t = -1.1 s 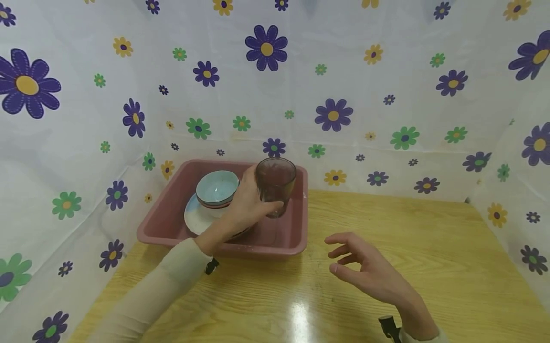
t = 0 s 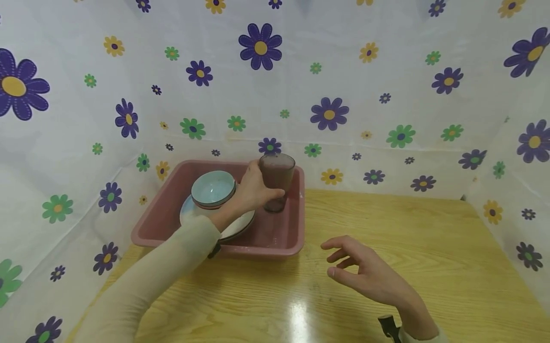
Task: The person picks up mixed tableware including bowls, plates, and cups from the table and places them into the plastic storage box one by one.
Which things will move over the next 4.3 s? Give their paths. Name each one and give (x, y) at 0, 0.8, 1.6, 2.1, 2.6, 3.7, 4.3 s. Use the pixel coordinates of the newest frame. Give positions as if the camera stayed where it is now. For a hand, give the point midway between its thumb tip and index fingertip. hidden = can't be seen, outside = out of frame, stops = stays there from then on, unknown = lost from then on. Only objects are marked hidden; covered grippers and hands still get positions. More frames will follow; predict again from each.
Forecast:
smoky translucent cup: (277, 182) (280, 183) (283, 191) (283, 194) (282, 198) stops
left hand: (264, 175) (267, 175) (270, 184) (269, 189) (267, 191) (261, 191) (257, 185)

